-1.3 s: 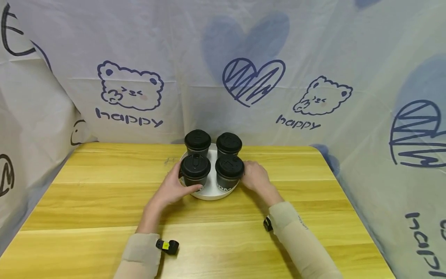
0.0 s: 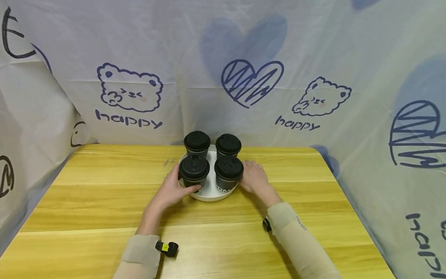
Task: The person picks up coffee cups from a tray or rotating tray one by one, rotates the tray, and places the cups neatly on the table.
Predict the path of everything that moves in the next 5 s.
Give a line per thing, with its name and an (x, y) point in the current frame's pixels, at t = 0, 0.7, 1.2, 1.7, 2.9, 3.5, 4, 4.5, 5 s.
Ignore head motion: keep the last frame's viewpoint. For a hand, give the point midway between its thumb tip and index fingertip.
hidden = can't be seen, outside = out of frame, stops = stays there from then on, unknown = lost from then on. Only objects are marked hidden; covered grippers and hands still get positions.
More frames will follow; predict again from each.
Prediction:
black lidded coffee cup: (194, 174) (192, 170) (187, 164) (172, 162) (136, 150) (116, 144) (105, 150) (105, 155) (106, 156)
left hand: (194, 172) (193, 169) (188, 166) (174, 163) (141, 152) (121, 146) (109, 150) (109, 155) (110, 157)

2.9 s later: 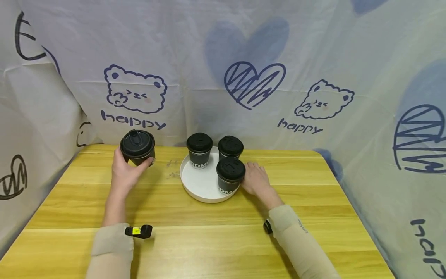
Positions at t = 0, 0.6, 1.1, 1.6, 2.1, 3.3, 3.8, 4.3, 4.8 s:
black lidded coffee cup: (139, 149) (119, 143) (109, 148) (109, 153) stops
left hand: (143, 151) (124, 145) (112, 149) (113, 154) (113, 155) (119, 145) (142, 143) (162, 148) (174, 158)

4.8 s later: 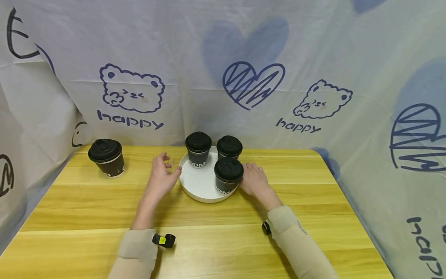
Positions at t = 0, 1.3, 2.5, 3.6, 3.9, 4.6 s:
black lidded coffee cup: (228, 176) (226, 177) (222, 178) (217, 180) (215, 180) (211, 180)
left hand: (174, 159) (182, 173) (181, 166) (183, 175) (183, 174) (183, 170)

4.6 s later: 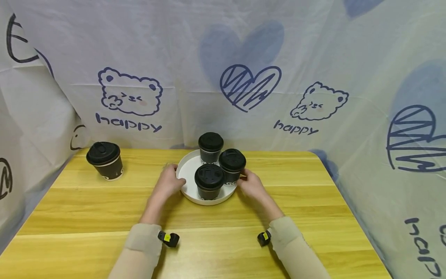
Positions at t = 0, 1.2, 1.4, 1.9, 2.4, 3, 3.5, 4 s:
black lidded coffee cup: (209, 182) (204, 181) (203, 181) (202, 180) (200, 180) (197, 179) (196, 178) (194, 177)

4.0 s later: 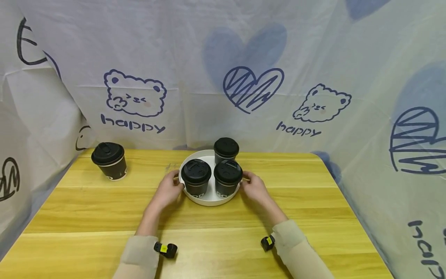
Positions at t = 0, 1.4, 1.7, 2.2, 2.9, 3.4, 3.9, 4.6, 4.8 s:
black lidded coffee cup: (197, 177) (192, 173) (191, 172) (191, 171) (189, 167) (189, 165) stops

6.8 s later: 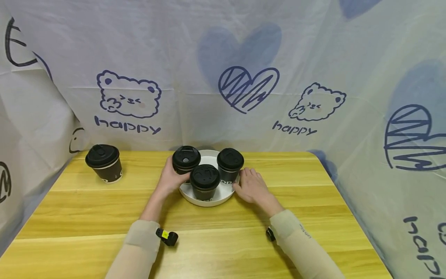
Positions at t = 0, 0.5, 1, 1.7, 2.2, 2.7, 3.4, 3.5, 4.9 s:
black lidded coffee cup: (187, 164) (186, 163) (185, 158) (176, 153) (163, 153) (152, 153) (139, 157) (138, 157) (136, 160)
left hand: (187, 162) (186, 162) (185, 157) (176, 153) (165, 152) (156, 152) (141, 154) (140, 154) (138, 160)

